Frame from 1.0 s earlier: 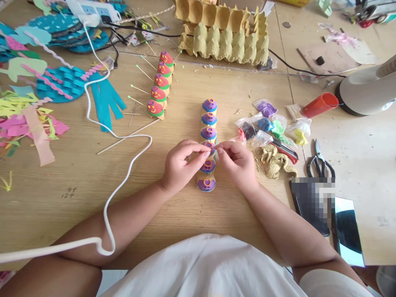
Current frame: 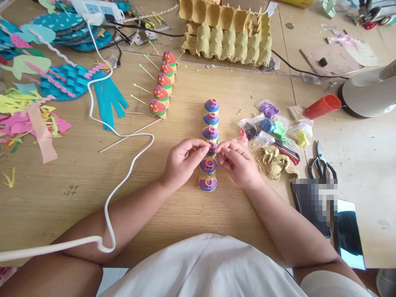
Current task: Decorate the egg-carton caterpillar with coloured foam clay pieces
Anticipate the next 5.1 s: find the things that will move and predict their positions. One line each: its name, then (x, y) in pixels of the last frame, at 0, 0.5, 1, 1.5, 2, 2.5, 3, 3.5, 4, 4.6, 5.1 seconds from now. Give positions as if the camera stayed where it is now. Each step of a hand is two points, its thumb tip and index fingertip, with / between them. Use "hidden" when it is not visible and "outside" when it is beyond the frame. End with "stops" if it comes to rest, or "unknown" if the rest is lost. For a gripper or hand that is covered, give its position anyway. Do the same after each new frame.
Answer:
purple and blue egg-carton caterpillar: (210, 144) (210, 144) (210, 144) (210, 144) (210, 144) (210, 144) (210, 144) (210, 144) (210, 146) (209, 158) (209, 158)
small piece of orange foam clay: (213, 146) (214, 152) (216, 151) (207, 144) stops
left hand: (208, 148)/(209, 148) (210, 152)/(212, 152) (211, 155)/(215, 153) (206, 144)/(205, 146) (205, 144)/(204, 144) (202, 140)/(204, 142) (199, 138)/(201, 142) (198, 137)/(200, 145) (202, 139)/(203, 142) (205, 142)/(203, 146) (205, 142)/(204, 146)
right hand: (222, 146)/(217, 152) (218, 150)/(213, 152) (218, 150)/(212, 154) (223, 143)/(221, 155) (224, 142)/(228, 149) (225, 139)/(224, 147) (226, 139)/(226, 149) (226, 139)/(226, 151) (220, 142)/(218, 148) (218, 144)/(218, 152) (219, 143)/(220, 152)

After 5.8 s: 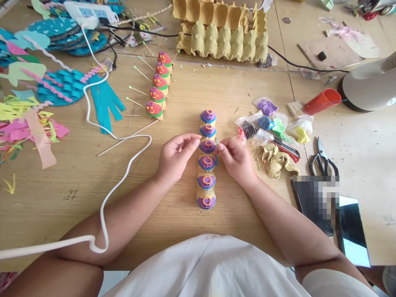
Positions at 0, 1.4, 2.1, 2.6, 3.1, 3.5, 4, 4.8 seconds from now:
small piece of orange foam clay: (201, 138) (205, 147) (205, 149) (205, 149) (205, 149) (205, 149) (202, 144) (204, 144)
left hand: (199, 138)/(199, 138) (202, 148)/(204, 145) (202, 148)/(201, 151) (202, 148)/(201, 151) (203, 148)/(202, 151) (203, 148)/(203, 149) (199, 145)/(198, 146) (202, 145)/(204, 145)
right hand: (216, 143)/(218, 152) (219, 142)/(219, 150) (217, 143)/(213, 143) (217, 143)/(212, 143) (216, 143)/(212, 143) (217, 143)/(212, 143) (220, 141)/(216, 144) (222, 139)/(220, 149)

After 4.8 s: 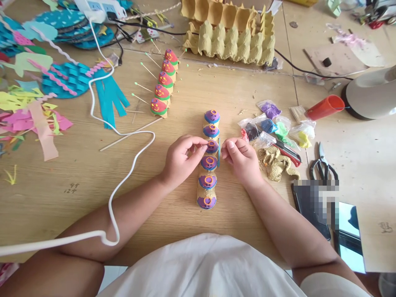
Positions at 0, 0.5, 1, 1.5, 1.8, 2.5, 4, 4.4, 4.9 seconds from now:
small piece of orange foam clay: (208, 144) (212, 149) (215, 159) (214, 157) (215, 156) (214, 157) (210, 149) stops
left hand: (206, 145)/(207, 145) (210, 151)/(210, 149) (215, 161)/(216, 159) (209, 157)/(213, 155) (211, 157)/(214, 155) (212, 159)/(215, 156) (209, 150)/(208, 152) stops
right hand: (227, 140)/(223, 150) (226, 142)/(220, 153) (212, 156)/(215, 166) (214, 156)/(214, 159) (213, 157)/(212, 158) (213, 158)/(212, 159) (226, 149)/(223, 153) (226, 150)/(225, 156) (229, 144)/(230, 157)

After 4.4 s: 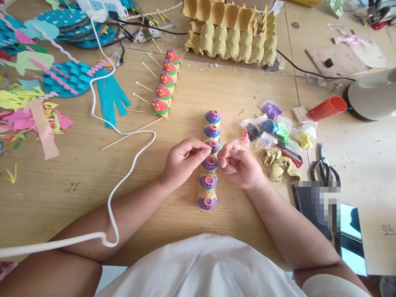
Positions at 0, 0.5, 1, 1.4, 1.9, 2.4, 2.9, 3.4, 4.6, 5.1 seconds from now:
left hand: (210, 150)/(210, 151) (210, 149)/(210, 151) (211, 149)/(209, 151) (211, 149)/(209, 151) (211, 149)/(208, 151) (209, 148)/(211, 149) (210, 150)/(205, 152) (209, 147)/(210, 147) (203, 145)/(212, 152) (213, 153)/(211, 161)
right hand: (228, 151)/(226, 156) (230, 144)/(231, 157) (228, 149)/(225, 150) (227, 150)/(225, 150) (224, 153)/(226, 150) (224, 152)/(226, 149) (229, 145)/(230, 152) (225, 147)/(224, 143) (220, 153)/(217, 149) (213, 161)/(208, 156)

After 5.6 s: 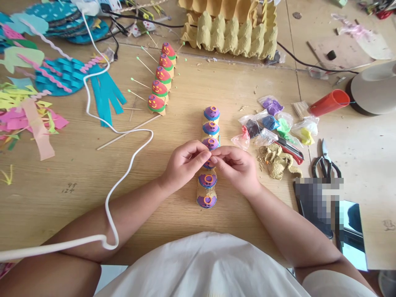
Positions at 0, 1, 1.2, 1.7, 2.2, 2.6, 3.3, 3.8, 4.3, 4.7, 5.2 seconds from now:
small piece of orange foam clay: (211, 153) (213, 144) (212, 146) (211, 146) (211, 146) (211, 147) (213, 152) (215, 157) (219, 169) stops
left hand: (213, 152)/(210, 160) (205, 145)/(206, 139) (205, 145)/(207, 139) (205, 145)/(208, 140) (204, 146)/(207, 140) (203, 146)/(207, 139) (204, 145)/(207, 141) (212, 158)/(213, 154) (218, 169)/(213, 164) (217, 168)/(215, 164) (217, 168)/(222, 157)
right hand: (210, 160)/(207, 157) (218, 148)/(216, 149) (217, 150)/(215, 151) (216, 150)/(215, 151) (216, 149)/(217, 150) (214, 148)/(219, 149) (231, 135)/(228, 143) (218, 156)/(220, 157) (218, 168)/(222, 169) (218, 164)/(222, 165) (219, 164)/(224, 168)

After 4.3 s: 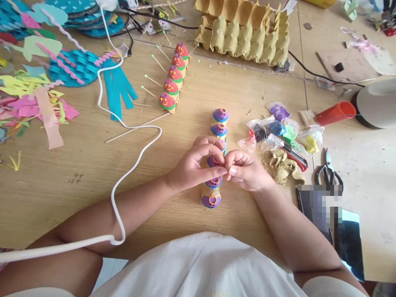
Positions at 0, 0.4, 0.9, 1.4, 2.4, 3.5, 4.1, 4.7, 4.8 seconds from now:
small piece of orange foam clay: (227, 171) (228, 170) (229, 171) (233, 183) (232, 187) (231, 192) stops
left hand: (226, 171)/(221, 165) (226, 169)/(223, 165) (225, 170)/(230, 159) (232, 184)/(233, 178) (233, 189)/(230, 185) (233, 199)/(228, 185) (234, 192)/(232, 186) (234, 196)/(230, 190) (234, 196)/(229, 190)
right hand: (227, 170)/(230, 170) (228, 165)/(230, 167) (229, 165)/(232, 170) (228, 182)/(234, 179) (228, 188)/(232, 183) (228, 196)/(228, 185) (228, 192)/(230, 181) (228, 196)/(230, 187) (226, 196)/(230, 187)

